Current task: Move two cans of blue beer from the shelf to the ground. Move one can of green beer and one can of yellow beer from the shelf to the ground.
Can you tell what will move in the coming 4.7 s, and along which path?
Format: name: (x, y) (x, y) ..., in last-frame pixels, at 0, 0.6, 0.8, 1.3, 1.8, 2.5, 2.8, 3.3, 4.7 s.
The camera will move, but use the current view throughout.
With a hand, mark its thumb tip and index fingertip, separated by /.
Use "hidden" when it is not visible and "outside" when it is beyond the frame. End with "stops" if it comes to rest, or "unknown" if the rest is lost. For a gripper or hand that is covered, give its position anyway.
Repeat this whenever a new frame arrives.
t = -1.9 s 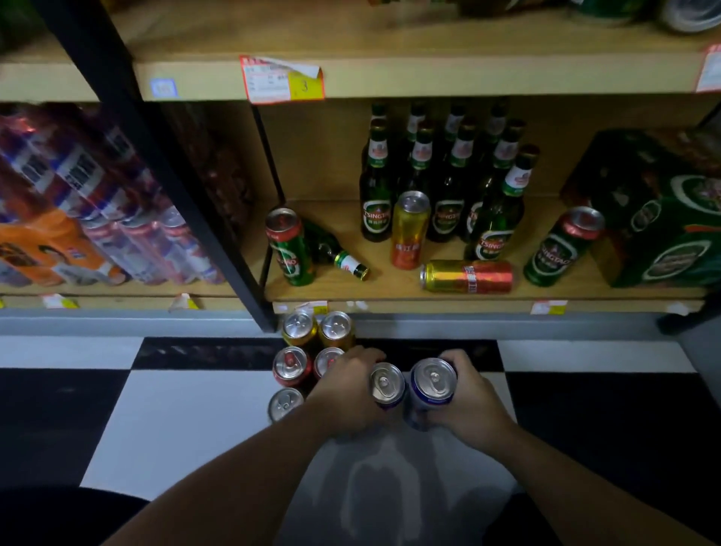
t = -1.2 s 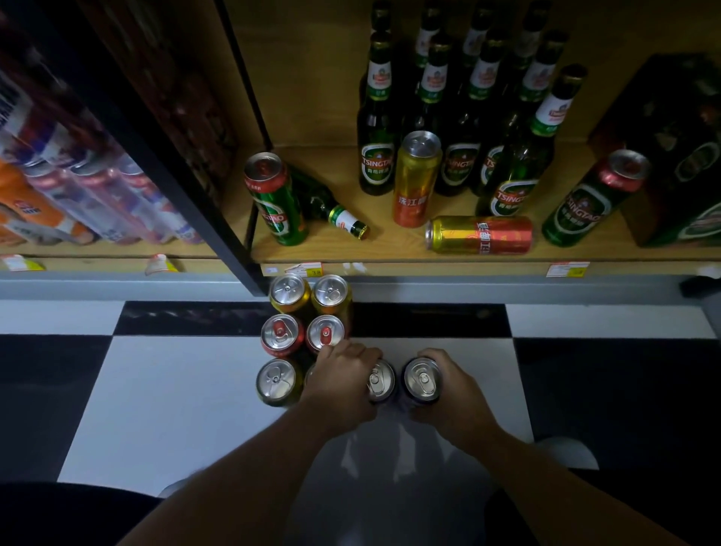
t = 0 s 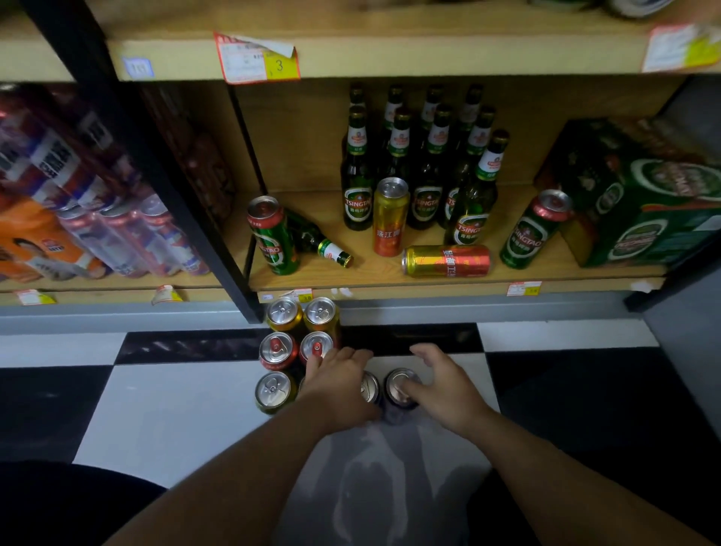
green beer can with yellow top: hidden outside outside outside outside outside outside outside (464, 335)
yellow and red beer can: (640, 7) (640, 7) (640, 7) (640, 7) (611, 11) outside outside outside (523, 324)
left hand: (383, 406)/(372, 343) (427, 288)/(406, 236) (489, 197)/(462, 140) outside outside outside outside outside (478, 353)/(464, 299)
right hand: (400, 379)/(409, 345) (456, 281)/(463, 256) (527, 187)/(529, 166) outside outside outside outside outside (522, 347)/(520, 300)

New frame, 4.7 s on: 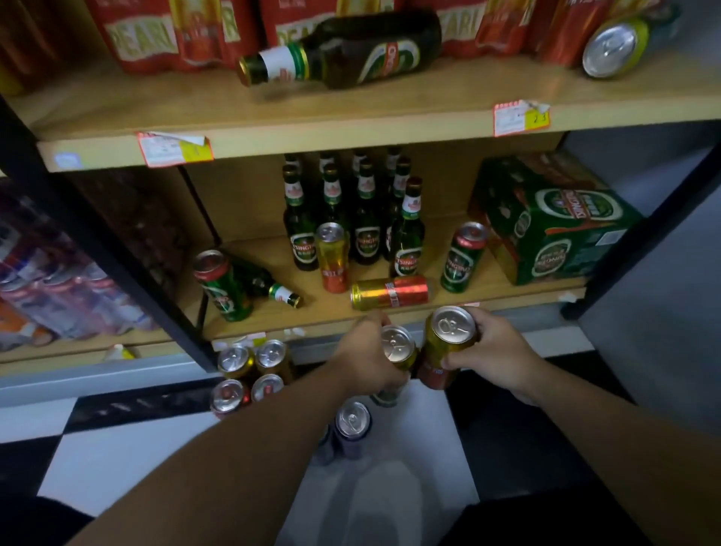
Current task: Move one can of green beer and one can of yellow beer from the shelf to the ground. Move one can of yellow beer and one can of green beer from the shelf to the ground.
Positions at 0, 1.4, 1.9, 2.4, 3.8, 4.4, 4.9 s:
green beer can with yellow top: (393, 362) (398, 416) (390, 417) stops
yellow and red beer can: (445, 346) (433, 345) (350, 334) (305, 348) (310, 342) hidden hidden
left hand: (405, 378)/(392, 328) (403, 438)/(391, 387) (301, 356)/(296, 342) (271, 356)/(278, 346) (303, 334)/(306, 316) (481, 195)/(472, 186) (616, 17)/(595, 11)
right hand: (443, 367)/(439, 324) (426, 367)/(430, 327) (347, 359)/(346, 318) (306, 371)/(304, 335) (332, 344)/(341, 316) (502, 225)/(512, 200) (644, 50)/(648, 20)

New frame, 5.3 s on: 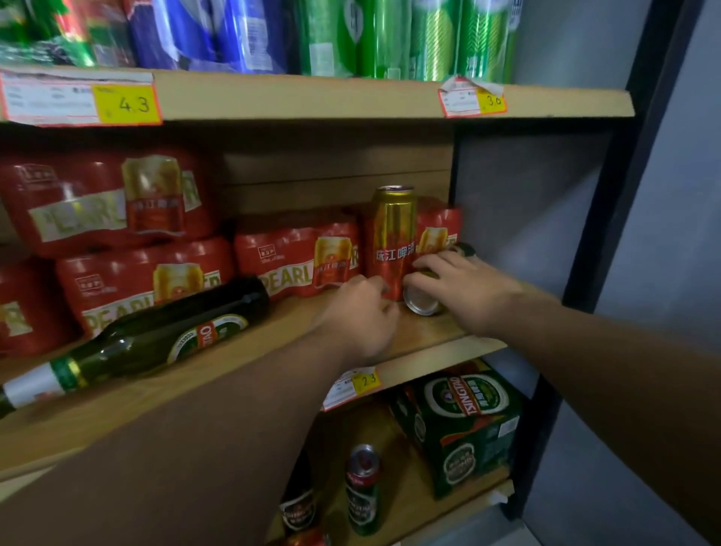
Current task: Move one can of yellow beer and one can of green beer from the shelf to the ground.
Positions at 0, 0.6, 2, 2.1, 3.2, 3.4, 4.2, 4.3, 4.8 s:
yellow and red beer can: (393, 241) (393, 241) (383, 300) (357, 340) outside outside outside outside outside
green beer can with yellow top: (434, 285) (461, 255) (513, 326) (489, 377) outside outside outside outside outside
left hand: (396, 296)/(389, 285) (390, 260)/(374, 248) (429, 282)/(379, 207) (402, 319)/(357, 238) outside outside outside outside outside
right hand: (452, 303)/(400, 272) (458, 285)/(441, 229) (503, 353)/(504, 241) (478, 411)/(470, 278) outside outside outside outside outside

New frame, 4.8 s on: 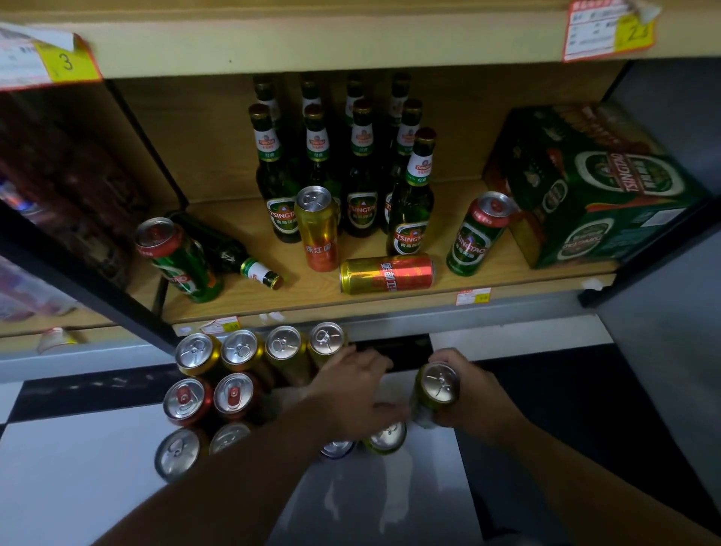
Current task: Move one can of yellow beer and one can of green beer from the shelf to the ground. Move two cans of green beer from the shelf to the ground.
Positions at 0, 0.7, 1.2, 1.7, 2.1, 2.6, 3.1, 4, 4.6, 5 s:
green beer can with yellow top: (435, 393) (423, 420) stops
green beer can with red top: (179, 260) (179, 260) (179, 260) (179, 260) (179, 260) (177, 240) (189, 261) (276, 254) (344, 247) (365, 247)
left hand: (409, 402)/(395, 353) (395, 455)/(383, 395) (398, 453)/(383, 388) (368, 428)/(348, 376) (267, 363)/(250, 319) (192, 248)/(141, 216) (194, 255)/(154, 225) (295, 257)/(268, 214) (369, 252)/(353, 208) (391, 252)/(375, 206)
right hand: (431, 423)/(426, 371) (428, 449)/(417, 405) (428, 460)/(414, 401) (409, 406)/(417, 358) (310, 360)/(317, 328) (274, 305)/(280, 274) (298, 304)/(303, 281) (401, 250)/(404, 236) (457, 225)/(502, 189) (466, 230)/(504, 203)

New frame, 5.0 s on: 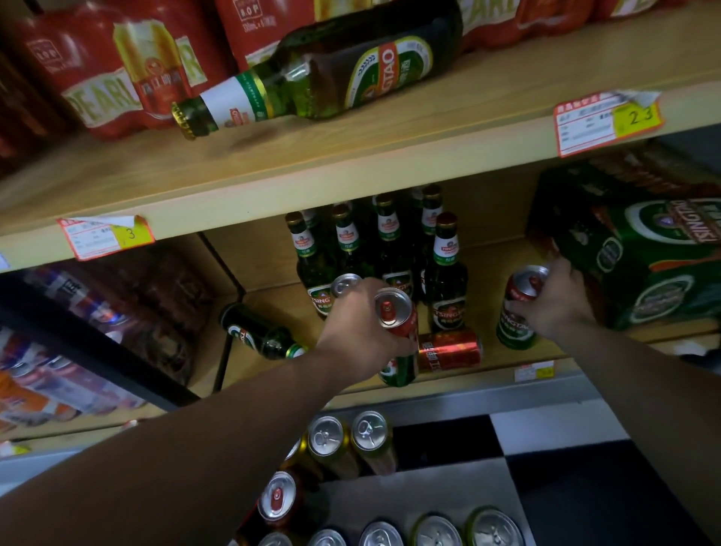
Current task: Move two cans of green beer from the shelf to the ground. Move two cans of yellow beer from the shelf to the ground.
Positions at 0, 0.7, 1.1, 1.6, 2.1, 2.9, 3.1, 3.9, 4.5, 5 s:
green beer can with red top: (395, 335) (384, 371) (324, 454) (313, 486) (321, 486) (330, 491) (331, 490) (321, 492) stops
green beer can with red top: (522, 306) (496, 345) (422, 433) (367, 475) (368, 478) (373, 482) (373, 483) (375, 490) stops
yellow and red beer can: (446, 351) (446, 351) (446, 351) (446, 351) (446, 351) (446, 351) (446, 351) (446, 351) (426, 351) (403, 340)
left hand: (420, 344)/(399, 296) (409, 387)/(385, 318) (332, 483)/(326, 399) (316, 521)/(316, 443) (331, 535)/(327, 448) (332, 512)/(326, 461) (339, 505)/(325, 459) (353, 418)/(337, 384) (362, 373)/(348, 347) (357, 361)/(343, 340)
right hand: (507, 303)/(547, 269) (484, 369)/(484, 298) (419, 482)/(398, 393) (357, 531)/(346, 446) (354, 525)/(356, 463) (357, 512)/(368, 464) (355, 513)/(370, 464) (379, 390)/(389, 373) (405, 363)/(391, 334) (406, 365)/(399, 325)

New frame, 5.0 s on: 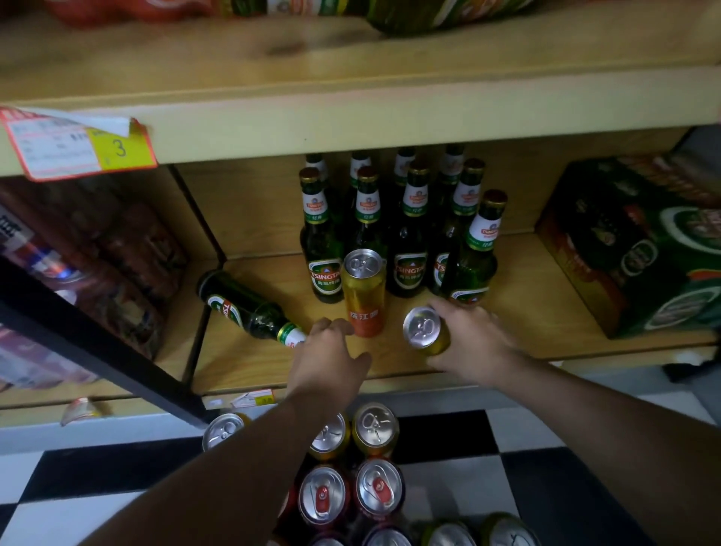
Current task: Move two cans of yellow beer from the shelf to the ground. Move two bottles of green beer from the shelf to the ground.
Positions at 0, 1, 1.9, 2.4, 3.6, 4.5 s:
yellow and red beer can: (365, 293) (377, 304) (434, 424) (431, 430) (421, 432) (421, 432)
yellow and red beer can: (428, 330) (488, 357) (491, 418) (471, 424) (458, 460) (458, 460)
left hand: (370, 349)/(352, 324) (379, 313)/(383, 278) (442, 461)/(439, 396) (433, 447)/(426, 394) (366, 379)/(349, 350) (288, 346)/(313, 313)
right hand: (426, 358)/(420, 313) (471, 374)/(471, 306) (483, 457)/(480, 392) (462, 459)/(463, 402) (418, 400)/(425, 352) (364, 369)/(367, 340)

